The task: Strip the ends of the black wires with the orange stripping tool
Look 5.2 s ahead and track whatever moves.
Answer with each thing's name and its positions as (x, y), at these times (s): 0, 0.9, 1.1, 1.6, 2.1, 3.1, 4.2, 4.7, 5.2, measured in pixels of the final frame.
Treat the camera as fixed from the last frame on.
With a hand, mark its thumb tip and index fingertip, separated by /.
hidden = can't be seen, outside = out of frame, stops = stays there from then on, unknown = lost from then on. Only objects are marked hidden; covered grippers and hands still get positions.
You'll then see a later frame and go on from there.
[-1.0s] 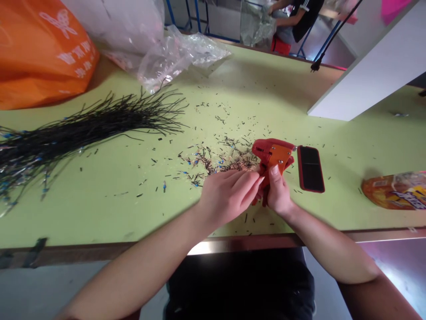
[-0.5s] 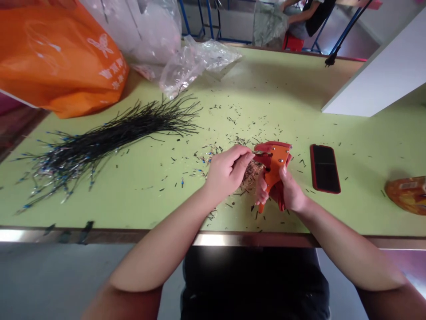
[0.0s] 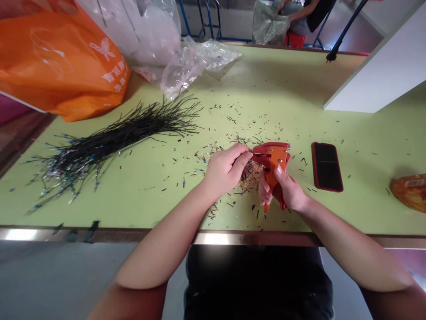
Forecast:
orange wire stripping tool: (275, 164) (277, 162) (278, 160) (278, 164) (275, 171) (276, 164) (276, 163) (285, 157) (281, 158)
short black wire: (254, 154) (250, 150) (253, 148) (255, 149) (247, 153) (253, 151) (246, 149) (256, 150) hidden
left hand: (251, 151)/(248, 160) (244, 150)/(249, 154) (245, 152)/(249, 154) (244, 151)/(251, 154) (246, 150)/(251, 156) (243, 150)/(247, 151) (230, 146)/(237, 148) (249, 154)/(253, 155) (258, 164)/(259, 169)
right hand: (275, 165)/(268, 192) (290, 158)/(266, 185) (295, 152)/(266, 181) (301, 151)/(267, 183) (287, 185)/(256, 187) (286, 167)/(265, 186) (286, 169)/(271, 189) (291, 163)/(266, 173) (284, 163)/(261, 166)

